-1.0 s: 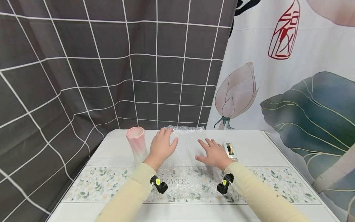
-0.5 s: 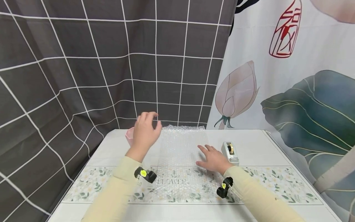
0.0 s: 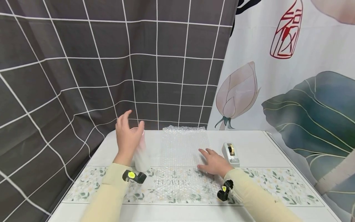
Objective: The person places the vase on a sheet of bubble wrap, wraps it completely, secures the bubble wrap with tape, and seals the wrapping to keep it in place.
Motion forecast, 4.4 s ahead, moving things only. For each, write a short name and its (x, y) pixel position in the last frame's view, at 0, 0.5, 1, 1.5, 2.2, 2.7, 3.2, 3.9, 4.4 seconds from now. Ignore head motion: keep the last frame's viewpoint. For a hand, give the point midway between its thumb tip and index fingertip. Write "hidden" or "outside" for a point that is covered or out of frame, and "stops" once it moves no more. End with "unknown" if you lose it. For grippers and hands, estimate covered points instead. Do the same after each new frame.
pink and white vase: (140, 149) (140, 149) (138, 148) (138, 148) (138, 148) (140, 147) (153, 138) (176, 141) (184, 147)
left hand: (138, 116) (129, 132) (137, 142) (141, 148) (145, 152) (146, 151) (155, 145) (171, 148) (178, 150)
right hand: (201, 158) (201, 160) (202, 161) (201, 161) (201, 160) (202, 157) (204, 146) (202, 136) (194, 140)

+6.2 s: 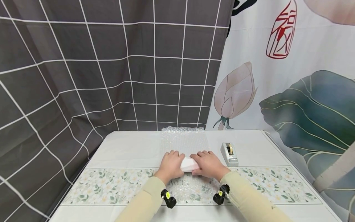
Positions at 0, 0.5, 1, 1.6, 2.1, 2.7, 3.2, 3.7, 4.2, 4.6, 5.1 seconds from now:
left hand: (184, 166) (185, 167) (187, 167) (189, 176) (190, 179) (190, 178) (189, 177) (189, 172) (188, 169) (188, 166) (187, 164)
right hand: (194, 166) (193, 167) (193, 167) (195, 177) (196, 181) (197, 177) (198, 172) (196, 167) (195, 168) (196, 169) (195, 166)

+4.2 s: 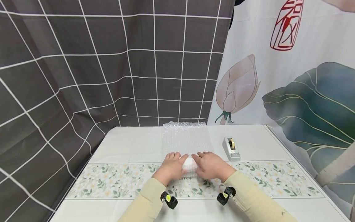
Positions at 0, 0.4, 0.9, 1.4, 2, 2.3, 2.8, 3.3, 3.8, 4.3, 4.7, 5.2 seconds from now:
left hand: (190, 164) (189, 162) (189, 159) (188, 159) (192, 167) (191, 166) (193, 170) (192, 170) (191, 171) (191, 172) (193, 168) (190, 171)
right hand: (197, 163) (198, 164) (197, 161) (196, 164) (198, 168) (199, 170) (198, 174) (197, 175) (194, 167) (196, 171) stops

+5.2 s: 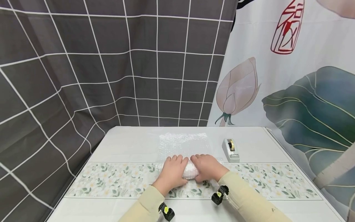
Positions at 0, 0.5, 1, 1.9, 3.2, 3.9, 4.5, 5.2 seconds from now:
left hand: (189, 171) (188, 172) (188, 172) (187, 175) (181, 171) (179, 171) (179, 172) (177, 175)

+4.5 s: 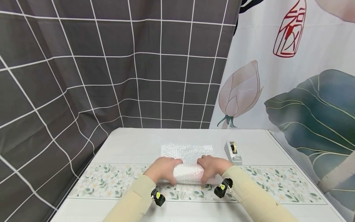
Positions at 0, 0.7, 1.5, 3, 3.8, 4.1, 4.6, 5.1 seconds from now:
clear bubble wrap sheet: (187, 166) (185, 166) (185, 166) (190, 170) (189, 173) stops

